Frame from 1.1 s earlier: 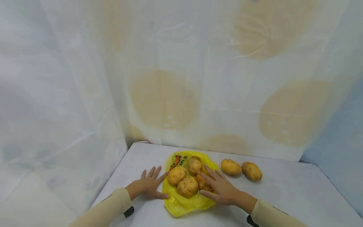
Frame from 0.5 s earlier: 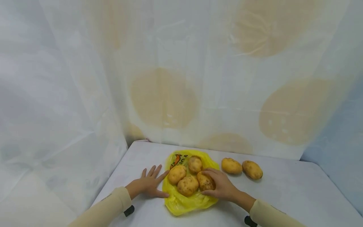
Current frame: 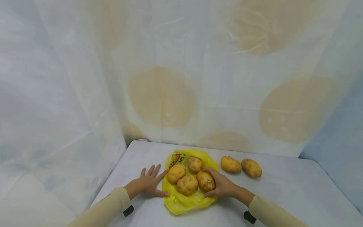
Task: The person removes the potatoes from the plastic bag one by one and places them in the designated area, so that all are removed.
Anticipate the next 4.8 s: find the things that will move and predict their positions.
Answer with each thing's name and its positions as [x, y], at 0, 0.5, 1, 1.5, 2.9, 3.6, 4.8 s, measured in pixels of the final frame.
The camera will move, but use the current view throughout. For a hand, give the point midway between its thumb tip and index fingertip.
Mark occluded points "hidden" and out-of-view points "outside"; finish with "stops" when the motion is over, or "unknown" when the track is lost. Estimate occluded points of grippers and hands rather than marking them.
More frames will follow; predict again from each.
oval potato with dark scuffs: [206, 181] [206, 182] [208, 181] [211, 176] [219, 171] [231, 166] [257, 157]
right hand: [204, 182] [203, 182] [206, 180] [209, 176] [215, 170] [227, 166] [254, 156]

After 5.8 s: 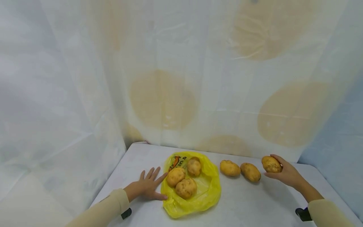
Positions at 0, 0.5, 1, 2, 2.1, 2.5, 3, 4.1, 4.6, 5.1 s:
oval potato with dark scuffs: [272, 165] [276, 171] [276, 175] stops
right hand: [269, 164] [273, 169] [273, 173] stops

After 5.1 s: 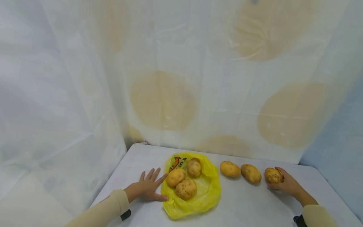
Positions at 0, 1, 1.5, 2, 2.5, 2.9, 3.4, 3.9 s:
right hand: [272, 175] [283, 167] [286, 166] [275, 160] [262, 160] [248, 162] [236, 162] [228, 164]

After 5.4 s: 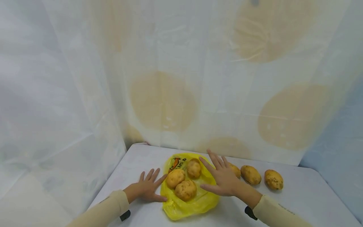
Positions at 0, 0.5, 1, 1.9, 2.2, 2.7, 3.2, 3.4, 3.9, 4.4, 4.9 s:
right hand: [201, 172] [192, 182] [187, 184] [182, 189] [181, 191] [183, 193] stops

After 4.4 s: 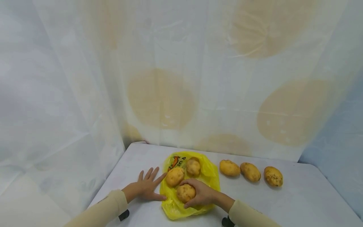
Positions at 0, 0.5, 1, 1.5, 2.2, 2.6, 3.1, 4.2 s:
plump speckled potato: [186, 193] [185, 192] [187, 193] [186, 192] [187, 187] [188, 186] [192, 178] [199, 179]
right hand: [183, 195] [182, 194] [183, 195] [183, 195] [183, 189] [184, 188] [188, 180] [194, 181]

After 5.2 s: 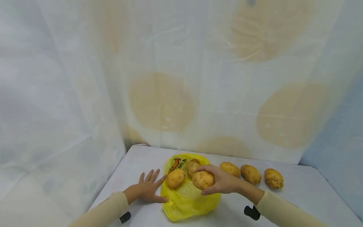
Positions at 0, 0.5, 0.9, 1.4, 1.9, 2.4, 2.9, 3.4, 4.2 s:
plump speckled potato: [203, 180] [205, 180] [208, 179] [214, 178] [219, 178] [228, 179] [234, 180] [235, 183] [232, 188]
right hand: [198, 182] [201, 182] [204, 181] [209, 179] [215, 179] [223, 178] [229, 180] [230, 184] [228, 189]

